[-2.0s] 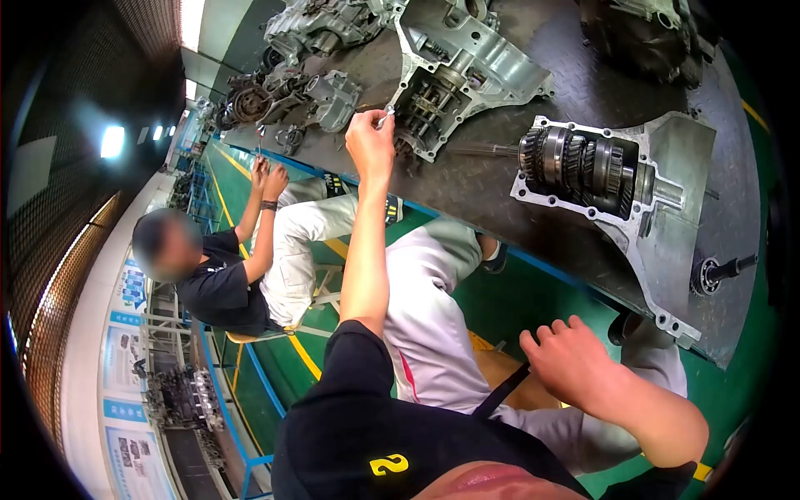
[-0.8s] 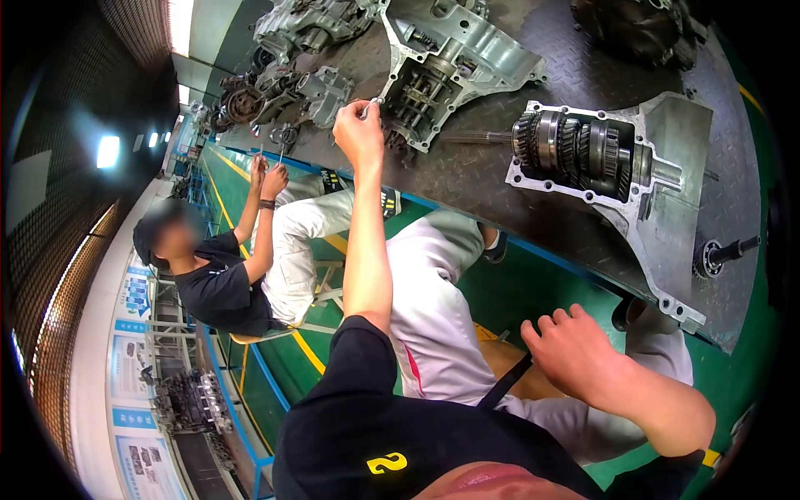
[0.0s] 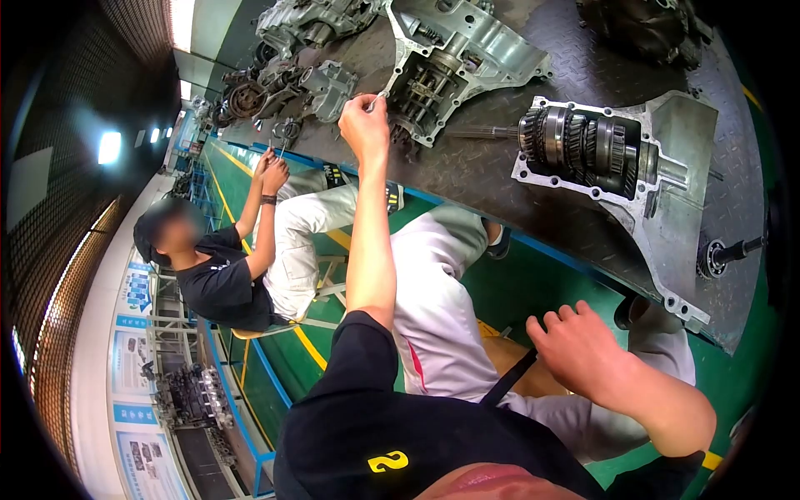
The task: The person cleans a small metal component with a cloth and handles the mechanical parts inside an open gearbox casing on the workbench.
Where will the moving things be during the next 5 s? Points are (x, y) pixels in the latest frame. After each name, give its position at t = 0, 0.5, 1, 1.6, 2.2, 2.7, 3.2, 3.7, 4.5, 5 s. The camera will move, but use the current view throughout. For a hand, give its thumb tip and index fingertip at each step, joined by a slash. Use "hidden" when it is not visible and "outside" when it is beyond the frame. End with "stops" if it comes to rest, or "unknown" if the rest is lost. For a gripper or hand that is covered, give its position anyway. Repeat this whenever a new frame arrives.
white cleaning cloth: (372, 106) (374, 107) (373, 105) (381, 108) (373, 106) (388, 115) (388, 114) (378, 104) (372, 106) (387, 112)

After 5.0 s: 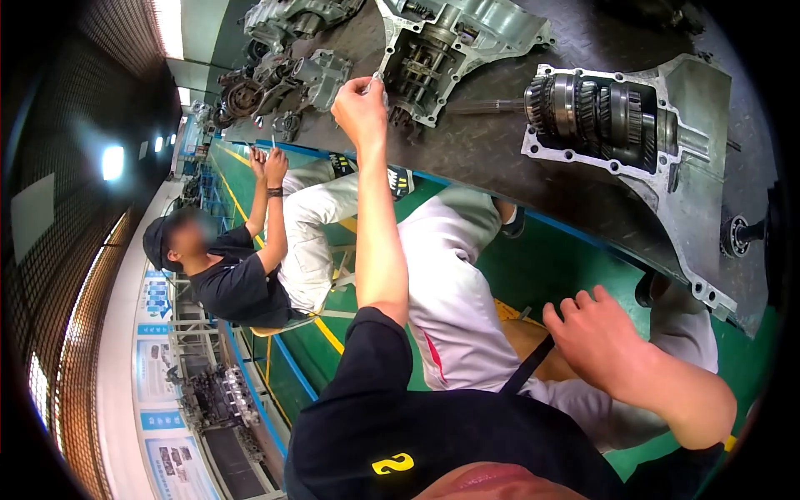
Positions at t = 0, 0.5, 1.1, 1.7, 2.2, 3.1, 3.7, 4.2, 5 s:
white cleaning cloth: (382, 95) (381, 91) (384, 94) (371, 97) (375, 65) (379, 66) (392, 65) (369, 100) (352, 98)
small shiny metal component: (378, 76) (376, 74) (377, 76) (364, 77) (383, 51) (388, 52) (387, 49) (364, 83) (355, 86)
left hand: (376, 79)/(367, 81) (376, 77)/(366, 80) (376, 78)/(368, 81) (364, 78)/(359, 80) (385, 54)/(375, 56) (388, 57)/(380, 57) (386, 51)/(376, 52) (360, 87)/(357, 89) (353, 92)/(350, 90)
right hand: (576, 341)/(559, 308) (576, 344)/(559, 310) (581, 342)/(560, 302) (580, 339)/(561, 303) (576, 338)/(565, 306) (576, 338)/(568, 310) (571, 337)/(562, 309) (566, 336)/(554, 308) (538, 273)/(524, 258)

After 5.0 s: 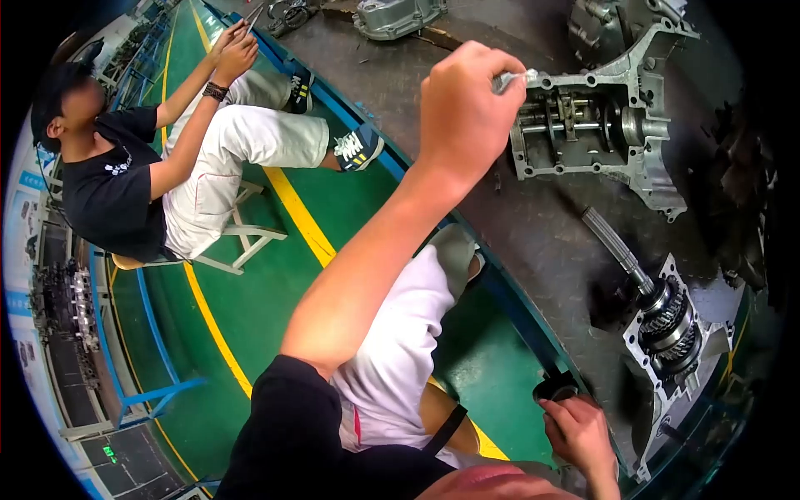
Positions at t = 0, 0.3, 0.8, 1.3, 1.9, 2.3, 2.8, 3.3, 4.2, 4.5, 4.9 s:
white cleaning cloth: (506, 82) (505, 76) (529, 84) (530, 83) (537, 92) (542, 92) (532, 87) (537, 87) (537, 86) (539, 87) (537, 80)
small shiny metal component: (531, 77) (532, 71) (556, 80) (552, 82) (558, 87) (560, 88) (550, 83) stops
left hand: (522, 80)/(513, 71) (525, 74)/(516, 65) (549, 84)/(540, 76) (549, 87)/(539, 76) (559, 93)/(543, 80) (558, 95)/(545, 85) (552, 88)/(533, 75) (557, 90)/(538, 73) (560, 89)/(538, 73) (561, 92)/(542, 75) (555, 85)/(535, 72)
right hand: (548, 421)/(546, 406) (547, 422)/(546, 408) (573, 422)/(575, 408) (578, 432)/(584, 415) (563, 450)/(568, 431) (560, 465)/(564, 447) (557, 477)/(562, 463) (559, 478)/(565, 466) (557, 476)/(563, 465) (560, 474)/(567, 462) (563, 471)/(568, 461)

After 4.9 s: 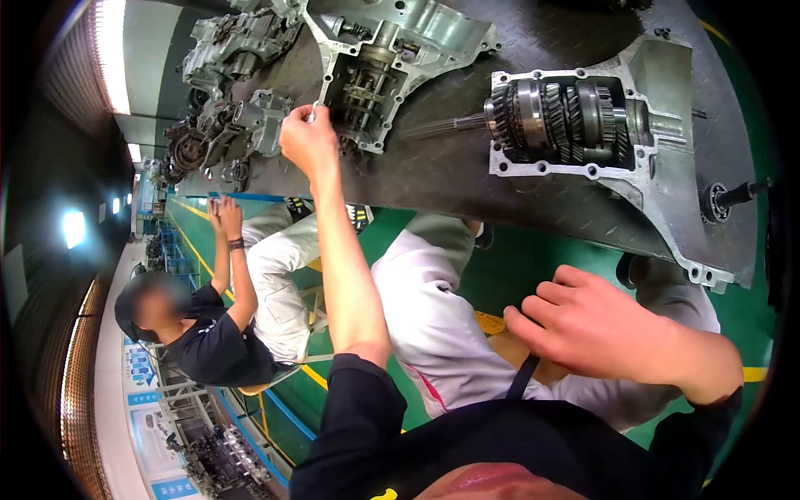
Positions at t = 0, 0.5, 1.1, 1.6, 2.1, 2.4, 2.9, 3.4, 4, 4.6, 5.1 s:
white cleaning cloth: (311, 116) (313, 113) (313, 117) (315, 113) (312, 114) (310, 116) (308, 123) (322, 127) (488, 212) (588, 250) (576, 219)
small shiny metal component: (318, 104) (318, 103) (318, 105) (318, 104) (316, 104) (314, 105) (315, 109) (317, 109) (521, 167) (639, 222) (634, 221)
left hand: (316, 109)/(310, 111) (319, 106)/(310, 109) (319, 105)/(309, 106) (319, 106)/(311, 107) (318, 109)/(311, 110) (316, 110)/(310, 113) (316, 111)/(308, 113) (316, 111)/(308, 114) (478, 169)/(499, 152) (613, 224)/(612, 207) (602, 228)/(597, 207)
right hand: (548, 333)/(533, 317) (549, 336)/(529, 314) (561, 334)/(541, 305) (559, 327)/(536, 299) (561, 329)/(537, 299) (566, 328)/(542, 299) (566, 327)/(549, 301) (567, 334)/(553, 309) (574, 290)/(571, 215) (630, 247)/(634, 198) (632, 244)/(631, 199)

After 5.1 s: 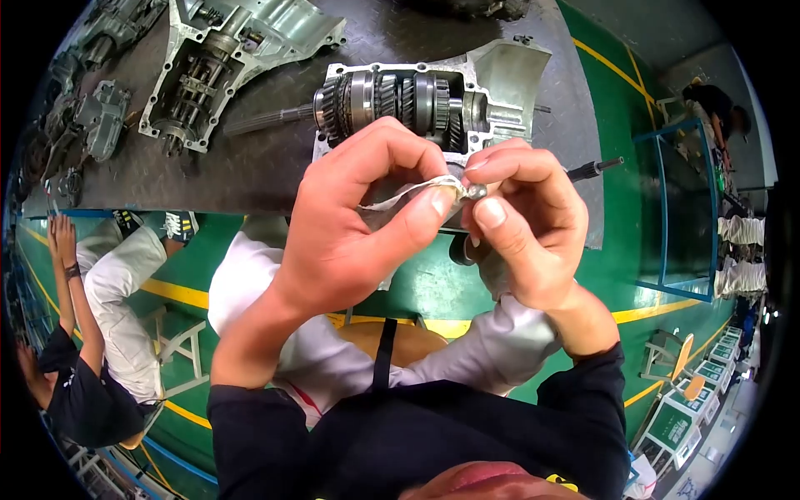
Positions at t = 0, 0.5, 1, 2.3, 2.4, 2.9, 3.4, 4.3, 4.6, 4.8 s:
white cleaning cloth: (410, 195) (408, 198) (393, 197) (394, 202) (394, 202) (392, 201) stops
small shiny metal component: (475, 191) (468, 189) (456, 191) (451, 201) (451, 202) (445, 199) (441, 196) stops
left hand: (440, 200)/(433, 182) (431, 204)/(421, 189) (413, 204)/(407, 190) (423, 214)/(418, 185) (422, 213)/(420, 186) (414, 211)/(413, 181) (414, 204)/(411, 179) (406, 202)/(406, 180) stops
right hand: (474, 213)/(471, 170) (486, 190)/(464, 169) (476, 193)/(453, 167) (456, 218)/(450, 182) (456, 217)/(450, 182) (446, 207)/(446, 183) (445, 207)/(443, 182) (444, 216)/(433, 186) stops

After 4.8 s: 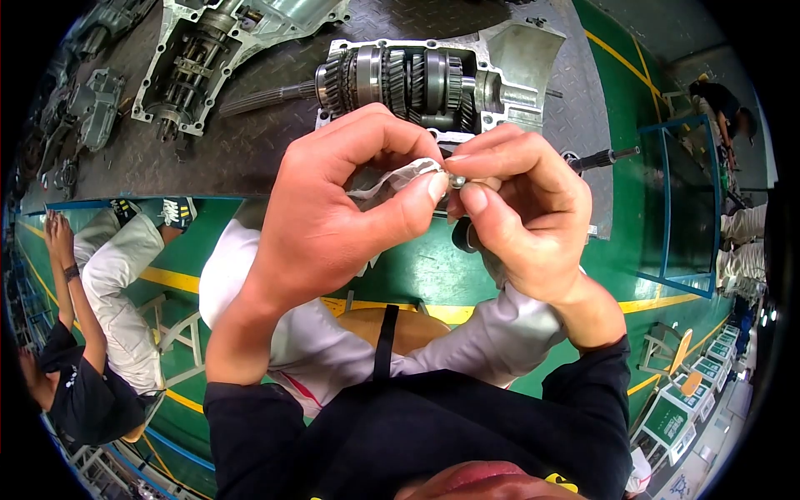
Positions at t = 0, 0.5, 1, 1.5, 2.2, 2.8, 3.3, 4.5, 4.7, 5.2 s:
white cleaning cloth: (399, 182) (397, 178) (397, 176) (396, 174) (389, 174) (386, 192) (380, 199) (387, 209) (390, 212) (390, 224)
small shiny metal component: (458, 181) (456, 181) (450, 165) (449, 165) (446, 167) (450, 172) (445, 168) (450, 181) (455, 183) (461, 193)
left hand: (422, 184)/(421, 164) (426, 179)/(424, 164) (430, 174)/(424, 161) (427, 168)/(423, 160) (422, 167)/(415, 161) (426, 173)/(423, 166) (420, 176)/(421, 164) (430, 186)/(425, 178) (432, 185)/(429, 181) (438, 192)/(434, 189)
right hand: (466, 199)/(454, 170) (466, 192)/(455, 164) (454, 178)/(445, 146) (453, 182)/(446, 146) (449, 185)/(444, 145) (454, 189)/(444, 153) (449, 194)/(457, 146) (450, 189)/(461, 171) (453, 191)/(464, 173) (457, 198)/(466, 178)

